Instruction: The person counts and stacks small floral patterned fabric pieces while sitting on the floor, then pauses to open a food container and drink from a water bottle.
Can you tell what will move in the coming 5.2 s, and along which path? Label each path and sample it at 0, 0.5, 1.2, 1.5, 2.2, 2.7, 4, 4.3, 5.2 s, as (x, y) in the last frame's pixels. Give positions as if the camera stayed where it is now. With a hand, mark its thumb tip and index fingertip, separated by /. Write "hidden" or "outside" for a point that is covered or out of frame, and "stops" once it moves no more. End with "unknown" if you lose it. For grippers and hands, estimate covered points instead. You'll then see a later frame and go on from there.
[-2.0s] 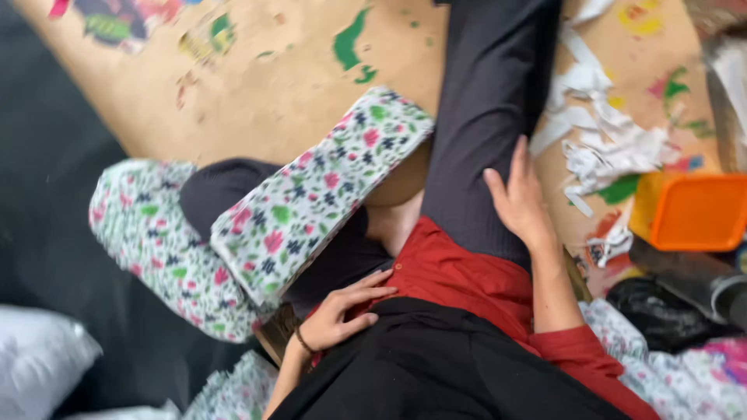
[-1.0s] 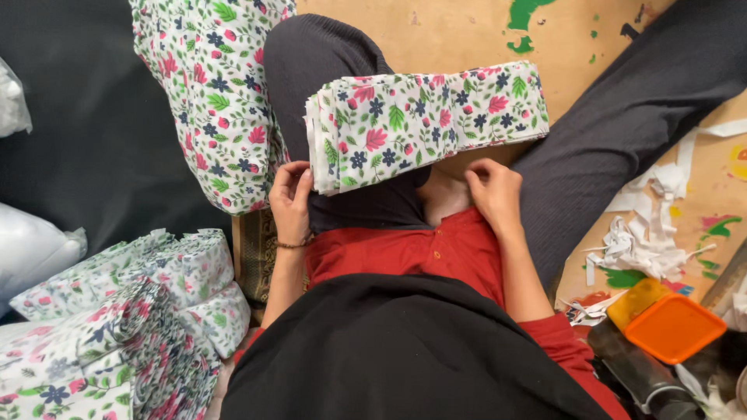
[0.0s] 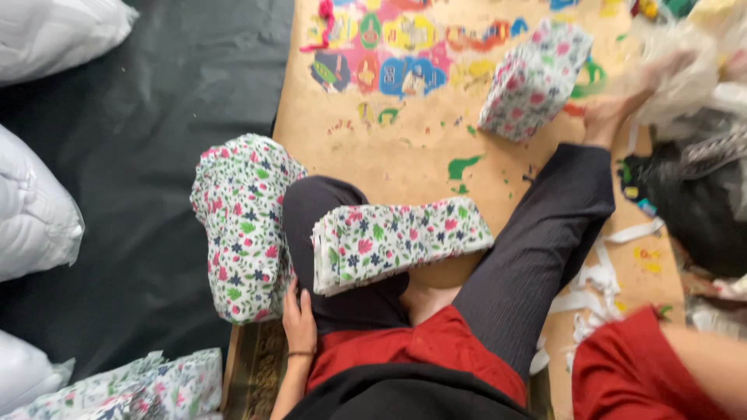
left hand: (304, 300)/(297, 285) (317, 308)/(300, 292) (319, 294)/(320, 286) (328, 284)/(330, 278) (337, 278)/(334, 274) (342, 281)/(333, 275) (341, 283)/(333, 276) (341, 280)/(331, 276) (339, 279)/(339, 278)
right hand: (607, 87)/(671, 57) (508, 259)/(552, 219) (347, 296)/(345, 279) (351, 281)/(349, 280) (349, 281)/(344, 278) (349, 285)/(345, 282) (347, 280)/(348, 279) (350, 280)/(347, 279) (359, 275)/(350, 277)

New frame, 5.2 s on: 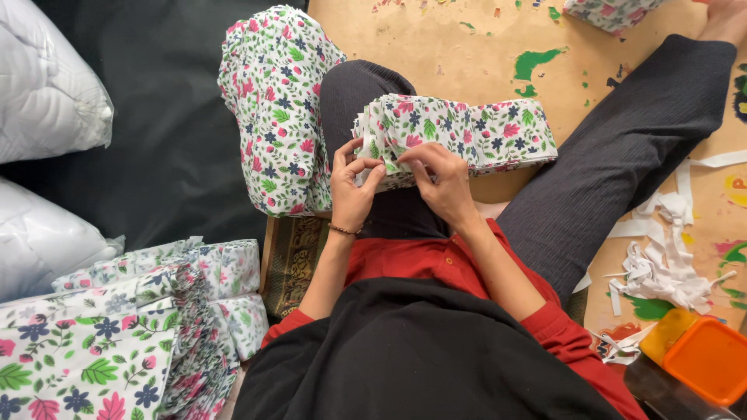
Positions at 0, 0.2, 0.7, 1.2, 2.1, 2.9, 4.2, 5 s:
right hand: (410, 164)/(401, 165) (396, 179)/(396, 169) (402, 169)/(403, 166) (400, 167)/(400, 165) (406, 162)/(400, 161) (399, 169)/(399, 165) stops

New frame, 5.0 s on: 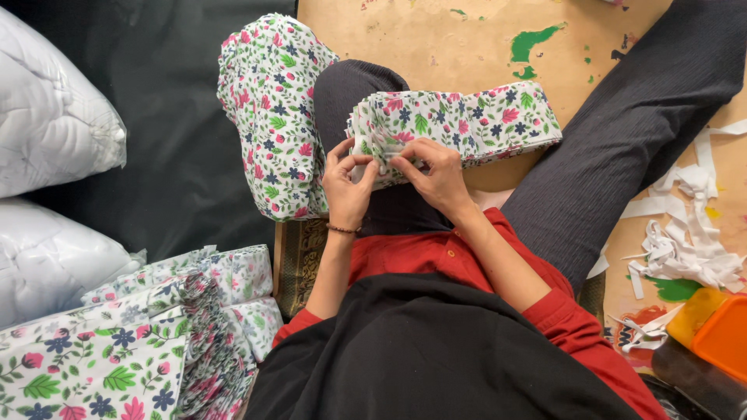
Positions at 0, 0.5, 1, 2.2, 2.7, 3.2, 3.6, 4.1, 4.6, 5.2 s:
left hand: (377, 167)/(374, 165) (373, 164)/(375, 165) (379, 169)/(376, 164) (369, 168)/(370, 166) (376, 172)/(373, 169) (375, 171)/(373, 170) (379, 169)/(375, 168) (375, 160)/(373, 164) (363, 159)/(367, 157) (376, 170)/(359, 160)
right hand: (393, 164)/(399, 165) (389, 169)/(392, 167) (389, 170)/(396, 171) (390, 173)/(392, 170) (383, 181)/(389, 166) (397, 164)/(399, 165) (401, 168)/(392, 164) (391, 169)/(396, 166) (390, 161)/(393, 160) (382, 176)/(386, 165)

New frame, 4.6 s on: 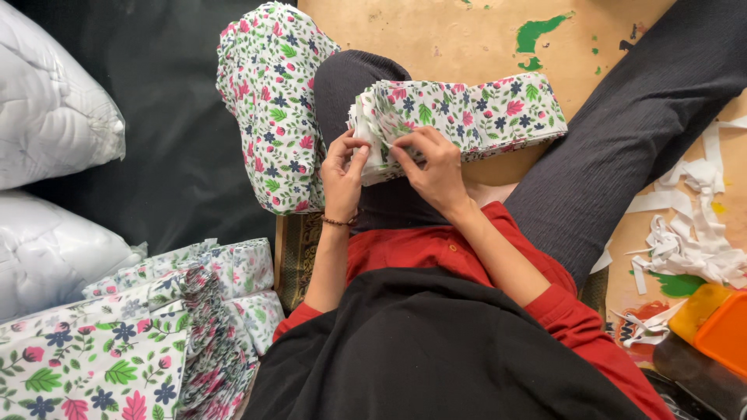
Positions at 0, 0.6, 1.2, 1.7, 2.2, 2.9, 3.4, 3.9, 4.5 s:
left hand: (365, 152)/(369, 149) (378, 162)/(361, 152) (390, 156)/(382, 152) (382, 165)/(379, 159) (379, 164)/(379, 160) (385, 162)/(374, 154) (366, 152)/(363, 161) (364, 159)/(364, 158) (374, 163)/(366, 160)
right hand: (393, 154)/(396, 153) (384, 169)/(388, 157) (398, 161)/(400, 158) (410, 155)/(415, 152) (400, 157)/(402, 154) (386, 174)/(390, 159) (386, 172)/(384, 157) (397, 155)/(405, 157) (390, 158)/(392, 154)

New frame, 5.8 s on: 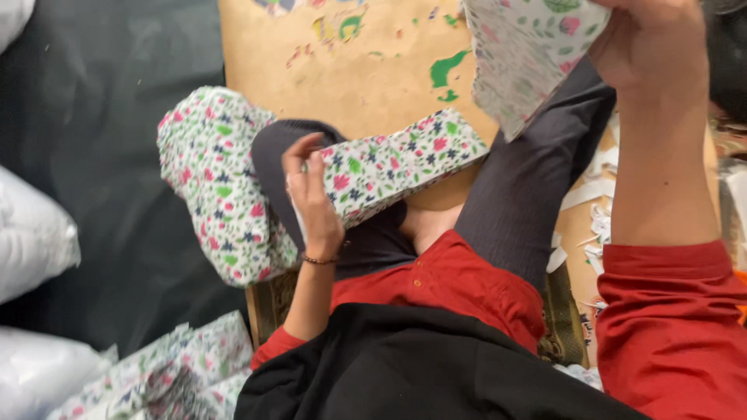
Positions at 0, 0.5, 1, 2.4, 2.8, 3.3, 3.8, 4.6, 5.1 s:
stack of floral fabric strips: (394, 167) (456, 158) stops
folded bundle of floral fabric: hidden (463, 149) (461, 132) outside stops
orange container lid: (688, 301) (688, 301) (688, 301) (688, 301) (683, 294) (559, 267) (549, 275) stops
left hand: (319, 161)/(322, 147) (428, 122)/(457, 117) (421, 120)/(461, 117) (419, 108)/(413, 105) (485, 110)/(478, 102) (547, 110)/(540, 100) (724, 283)/(722, 277) (711, 288)/(702, 285) (684, 283)/(672, 279)

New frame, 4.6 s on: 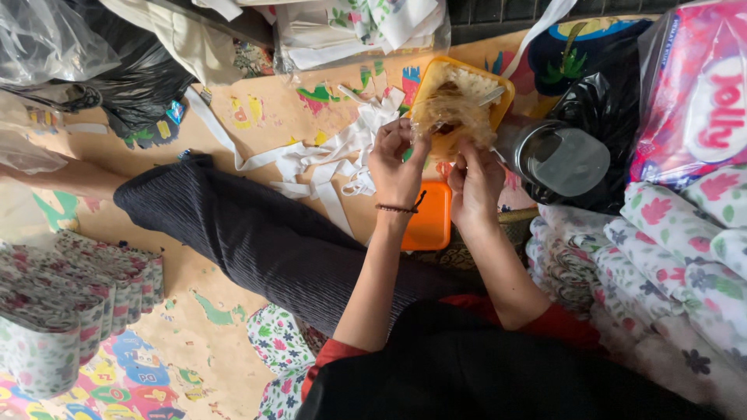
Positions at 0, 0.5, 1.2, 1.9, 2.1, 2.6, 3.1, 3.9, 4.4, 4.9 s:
clear plastic bag of food: (451, 114) (444, 134) (420, 204) (367, 183) (358, 179) (360, 174) (336, 184) (327, 186) (320, 195) (327, 188)
left hand: (425, 143)/(423, 146) (422, 152)/(418, 157) (413, 229)/(405, 229) (365, 197)/(341, 181) (356, 186)/(346, 181) (350, 179)/(339, 175) (311, 189)/(308, 178) (315, 192)/(312, 173) (346, 203)/(311, 185) (340, 215)/(313, 193)
right hand: (464, 143)/(467, 162) (458, 160)/(467, 160) (473, 224)/(471, 210) (387, 193)/(399, 180) (378, 184)/(381, 178) (402, 173)/(391, 169) (382, 190)/(379, 178) (348, 206)/(340, 174) (330, 223)/(328, 205) (343, 212)/(353, 205)

